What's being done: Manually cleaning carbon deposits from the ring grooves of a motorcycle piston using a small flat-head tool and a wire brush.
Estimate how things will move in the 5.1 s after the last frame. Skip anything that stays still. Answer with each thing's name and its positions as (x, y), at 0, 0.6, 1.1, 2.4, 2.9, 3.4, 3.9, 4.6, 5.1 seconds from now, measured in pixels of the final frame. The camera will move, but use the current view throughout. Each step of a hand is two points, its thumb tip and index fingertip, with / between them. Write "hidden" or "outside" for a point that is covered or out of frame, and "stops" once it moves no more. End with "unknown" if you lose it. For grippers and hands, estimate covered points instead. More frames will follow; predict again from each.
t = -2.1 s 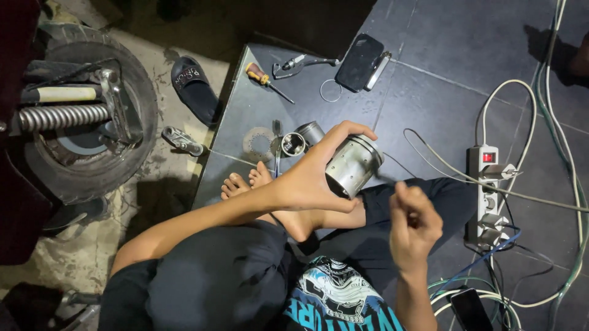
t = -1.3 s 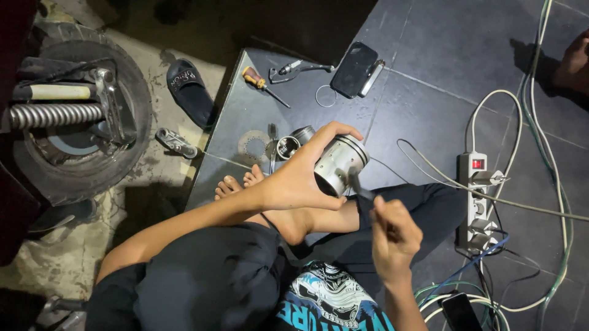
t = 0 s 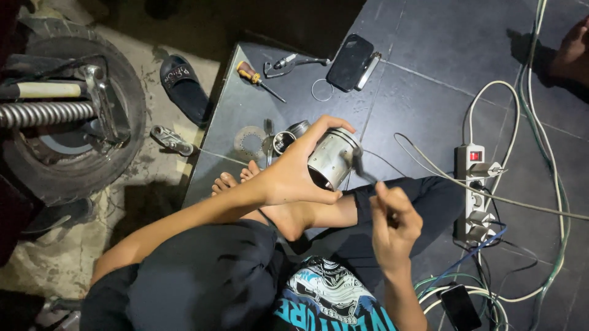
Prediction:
silver motorcycle piston: (333, 158) (330, 159) (329, 157) (330, 157) (327, 158) (332, 165) (324, 166) (323, 169) (330, 176)
black-handled wire brush: (370, 178) (368, 178) (372, 169) (361, 187) (373, 168) (363, 176) (348, 195) (362, 182) (353, 187)
left hand: (333, 193)/(351, 132) (338, 193)/(349, 127) (333, 195)/(346, 128) (336, 192)/(343, 127) (343, 197)/(342, 123) (339, 210)/(355, 135) (318, 200)/(348, 144) (317, 198)/(345, 142) (309, 211)/(347, 154)
right hand: (372, 199)/(376, 190) (371, 197)/(371, 188) (378, 188)/(380, 176) (362, 200)/(364, 195) (378, 187)/(378, 177) (371, 192)/(370, 184) (355, 207)/(352, 199) (367, 196)/(366, 187) (359, 203)/(358, 192)

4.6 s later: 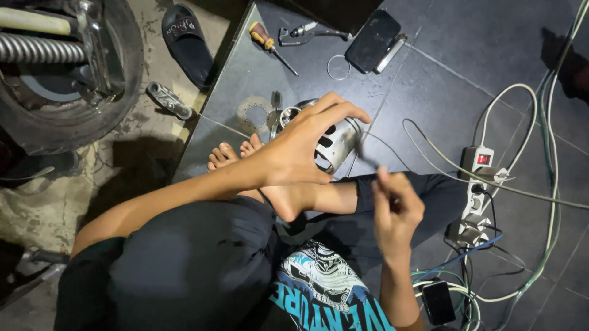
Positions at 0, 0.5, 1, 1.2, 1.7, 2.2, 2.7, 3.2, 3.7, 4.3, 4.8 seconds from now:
silver motorcycle piston: (338, 144) (342, 154) (349, 160) (358, 168) (362, 179) (362, 181) (360, 181) (358, 179) (365, 176) (359, 152) (350, 141)
black-handled wire brush: (373, 164) (363, 168) (378, 177) (416, 139) (430, 132) (432, 134) (432, 141) (415, 135) (445, 146) (437, 183) (397, 170)
left hand: (325, 175)/(369, 118) (314, 188)/(367, 132) (328, 193)/(374, 131) (334, 195)/(389, 146) (340, 197)/(397, 168) (321, 189)/(394, 174) (330, 186)/(389, 179) (330, 197)/(385, 174) (351, 225)/(389, 146) (338, 136)/(369, 120) (352, 173)/(367, 109)
right hand: (375, 180)/(376, 170) (366, 186)/(368, 175) (385, 192)/(393, 175) (393, 176)/(406, 145) (383, 193)/(416, 135) (376, 193)/(416, 139) (365, 198)/(419, 147) (370, 186)/(401, 146) (412, 191)/(423, 154) (416, 198)/(400, 194) (399, 191)/(409, 175)

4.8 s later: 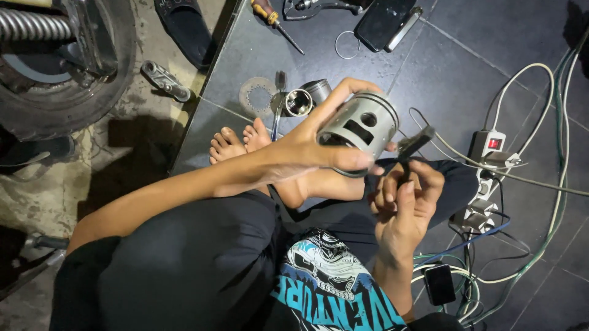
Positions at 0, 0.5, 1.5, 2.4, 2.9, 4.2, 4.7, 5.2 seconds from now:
silver motorcycle piston: (359, 131) (360, 138) (358, 132) (354, 134) (350, 133) stops
black-handled wire brush: (407, 160) (401, 161) (388, 161) (380, 165) (385, 151) (376, 152) (375, 150) (382, 143)
left hand: (360, 167)/(379, 94) (361, 201)/(386, 105) (359, 192)/(378, 105) (357, 192)/(373, 103) (357, 188)/(370, 104) (351, 184)/(368, 101) (363, 181)/(372, 101) (362, 181)/(372, 101)
right hand: (408, 183)/(419, 166) (407, 181)/(410, 163) (387, 181)/(393, 164) (383, 183)/(388, 166) (387, 172)/(392, 153) (377, 175)/(384, 154) (380, 170)/(383, 151) (386, 162)/(387, 144)

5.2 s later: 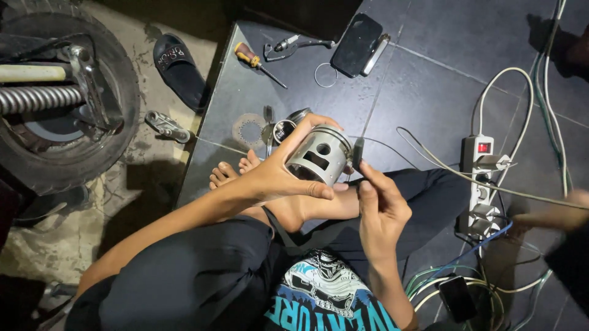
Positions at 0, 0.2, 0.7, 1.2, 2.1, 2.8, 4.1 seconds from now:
black-handled wire brush: (358, 164) (350, 174) (349, 179) (354, 170) (345, 186) (351, 172) (355, 173)
left hand: (337, 200)/(339, 129) (334, 197)/(335, 125) (335, 195)/(337, 127) (335, 191)/(336, 126) (336, 195)/(337, 125) (336, 198)/(336, 126) (334, 216)/(345, 146)
right hand: (365, 180)/(363, 164) (360, 188)/(357, 172) (356, 194)/(354, 177) (360, 185)/(360, 169) (350, 200)/(347, 184) (356, 190)/(354, 174) (360, 186)/(360, 177)

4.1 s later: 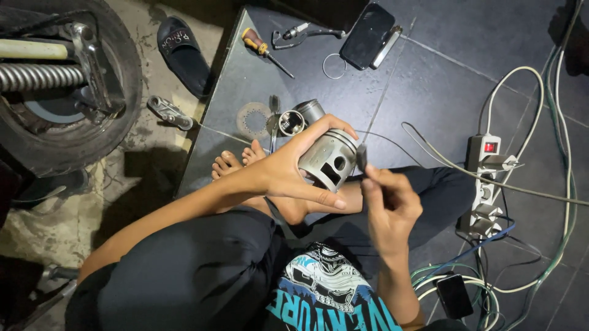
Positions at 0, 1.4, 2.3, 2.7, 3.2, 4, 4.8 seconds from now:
silver motorcycle piston: (329, 160) (322, 173) (319, 170) (320, 172) (321, 167) (314, 161) (318, 152)
black-handled wire brush: (363, 166) (344, 169) (333, 190) (329, 184) (338, 167) (328, 175) (342, 158)
left hand: (342, 210)/(356, 138) (321, 219)/(343, 150) (315, 213)/(341, 144) (312, 215)/(341, 149) (311, 199)/(342, 151) (305, 196)/(337, 146) (321, 195)/(337, 123)
right hand: (367, 180)/(368, 171) (344, 173)/(349, 176) (321, 188)/(330, 186) (317, 187)/(326, 183) (335, 174)/(343, 169) (320, 178)/(330, 174) (334, 157)/(341, 161)

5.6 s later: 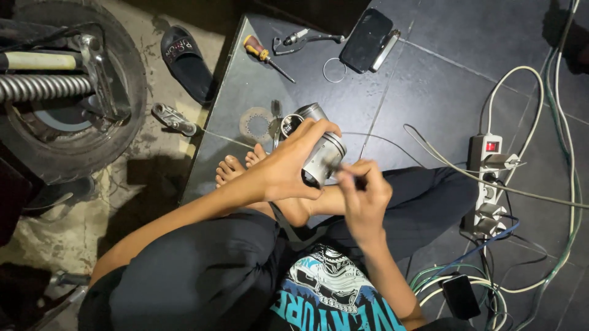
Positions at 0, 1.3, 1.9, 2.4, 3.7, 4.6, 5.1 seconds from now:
silver motorcycle piston: (323, 160) (321, 165) (322, 168) (319, 166) (314, 166) (319, 157) (331, 146)
black-handled wire brush: (341, 170) (346, 160) (347, 160) (332, 182) (338, 159) (340, 168) (363, 156)
left hand: (319, 195)/(337, 129) (311, 200)/(337, 139) (310, 202)/(340, 146) (308, 200)/(336, 145) (307, 202)/(332, 143) (318, 194)/(334, 128) (330, 179)/(342, 107)
right hand: (337, 171)/(343, 171) (342, 163)/(349, 165) (342, 163)/(351, 166) (325, 181)/(336, 181) (331, 164)/(340, 165) (333, 168)/(340, 167) (361, 158)/(363, 161)

